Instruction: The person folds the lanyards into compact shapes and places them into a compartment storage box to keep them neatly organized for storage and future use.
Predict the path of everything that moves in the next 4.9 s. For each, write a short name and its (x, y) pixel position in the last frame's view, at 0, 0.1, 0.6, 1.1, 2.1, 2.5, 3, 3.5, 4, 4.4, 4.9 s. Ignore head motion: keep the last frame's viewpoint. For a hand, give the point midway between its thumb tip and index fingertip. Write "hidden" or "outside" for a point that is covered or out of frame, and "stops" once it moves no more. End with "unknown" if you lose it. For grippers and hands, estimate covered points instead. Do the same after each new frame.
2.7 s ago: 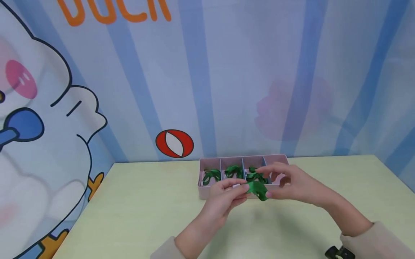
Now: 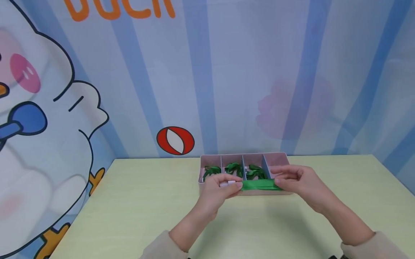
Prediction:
green lanyard with white clasp: (255, 185) (257, 184) (257, 185) (258, 187) (259, 190) (261, 190) (259, 188) (258, 189) (255, 191) (255, 196) (258, 189)
left hand: (238, 178) (238, 177) (239, 177) (241, 180) (250, 181) (254, 181) (253, 180) (252, 179) (252, 181) (251, 185) (249, 181)
right hand: (267, 171) (267, 172) (267, 177) (270, 178) (264, 183) (258, 182) (256, 181) (255, 183) (251, 185) (253, 187) (257, 183)

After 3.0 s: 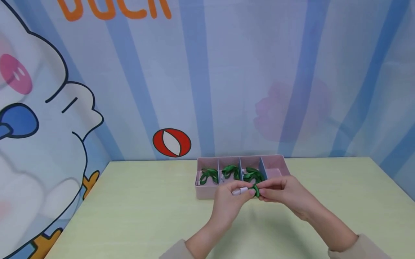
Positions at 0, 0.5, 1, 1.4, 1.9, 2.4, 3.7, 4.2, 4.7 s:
green lanyard with white clasp: (256, 191) (255, 192) (253, 195) (253, 199) (255, 192) (257, 197) (265, 193) (266, 189) (265, 181)
right hand: (253, 184) (253, 186) (249, 188) (251, 190) (255, 186) (256, 189) (266, 183) (283, 167) (283, 169)

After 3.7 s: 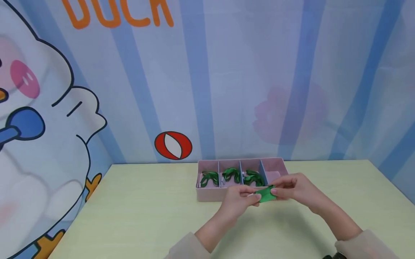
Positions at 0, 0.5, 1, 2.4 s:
green lanyard with white clasp: (265, 194) (265, 190) (265, 182) hidden
left hand: (256, 188) (254, 186) (255, 179) unknown
right hand: (265, 184) (282, 169) (282, 171) unknown

